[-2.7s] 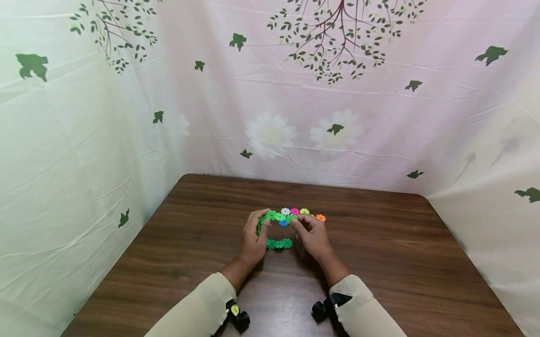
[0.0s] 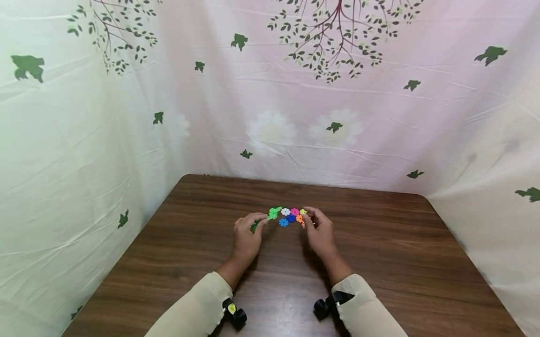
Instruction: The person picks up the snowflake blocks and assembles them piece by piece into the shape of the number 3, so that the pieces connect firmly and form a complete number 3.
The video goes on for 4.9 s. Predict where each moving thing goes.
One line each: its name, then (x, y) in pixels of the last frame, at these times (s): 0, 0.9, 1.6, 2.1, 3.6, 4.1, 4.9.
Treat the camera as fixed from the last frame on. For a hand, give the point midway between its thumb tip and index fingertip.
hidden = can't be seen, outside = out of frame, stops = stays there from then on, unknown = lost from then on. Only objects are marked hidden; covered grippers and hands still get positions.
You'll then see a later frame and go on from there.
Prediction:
green snowflake block chain: (261, 223) (266, 232) (266, 233) (265, 232) (265, 229) stops
light green snowflake block: (277, 210) (282, 219) (281, 215) (278, 214) (278, 211) (279, 211) (283, 213)
orange snowflake block: hidden hidden hidden hidden (304, 226) (304, 226) (289, 229)
left hand: (271, 220) (281, 233) (283, 233) (281, 232) (281, 228) stops
right hand: (308, 213) (289, 230) (288, 232) (297, 228) (309, 228) (308, 228) (293, 234)

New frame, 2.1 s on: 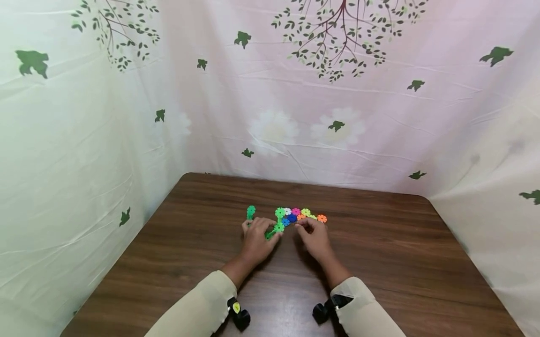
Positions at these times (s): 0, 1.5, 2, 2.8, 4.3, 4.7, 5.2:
orange snowflake block: hidden (306, 225) (306, 225) (291, 228) (285, 232) stops
right hand: (299, 227) (310, 228) (310, 227) (295, 233) (291, 237) stops

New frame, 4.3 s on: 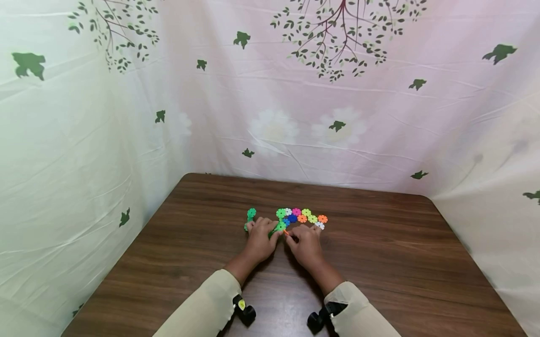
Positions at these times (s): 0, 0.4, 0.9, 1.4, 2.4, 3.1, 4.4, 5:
green snowflake block chain: (268, 229) (268, 229) (268, 230) (264, 228) (262, 226) (264, 228) (258, 226) (256, 226)
orange snowflake block: (302, 218) (302, 218) (302, 218) (302, 218) (302, 218) (302, 219) (302, 220) (292, 228)
right hand: (291, 239) (291, 242) (290, 241) (292, 237) (308, 220) (307, 221) (308, 224) (294, 230)

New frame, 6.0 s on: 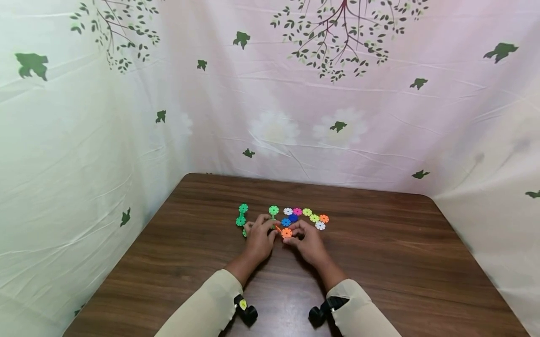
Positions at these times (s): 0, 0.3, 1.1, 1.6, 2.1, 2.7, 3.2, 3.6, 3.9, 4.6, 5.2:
white snowflake block: (320, 226) (320, 226) (320, 226) (320, 226) (320, 226) (320, 226) (320, 226) (320, 226) (320, 225) (313, 228) (298, 236)
right hand: (291, 238) (288, 239) (286, 239) (287, 238) (289, 238) (309, 227) (326, 219) (328, 222) (326, 229) (317, 231) (301, 240)

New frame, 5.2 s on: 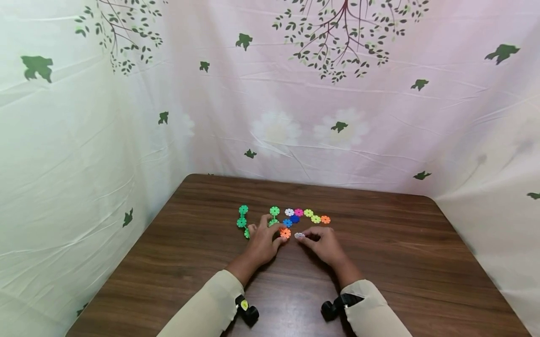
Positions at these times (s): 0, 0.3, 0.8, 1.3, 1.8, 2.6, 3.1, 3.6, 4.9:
white snowflake block: (300, 236) (295, 237) (295, 236) (294, 236) (294, 236) (292, 236) stops
right hand: (302, 240) (298, 243) (298, 243) (298, 242) (296, 241) (293, 243) (307, 235) (307, 229) (303, 227)

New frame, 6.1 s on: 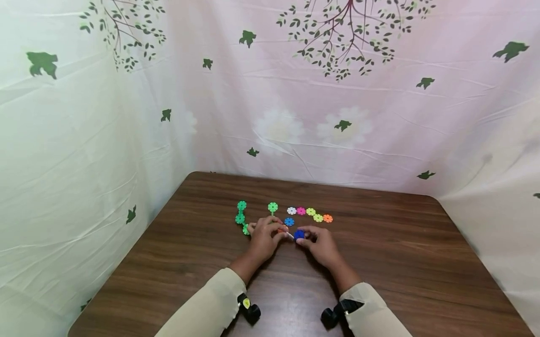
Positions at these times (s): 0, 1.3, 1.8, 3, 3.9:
right hand: (301, 236) (299, 241) (299, 239) (302, 228) (294, 222)

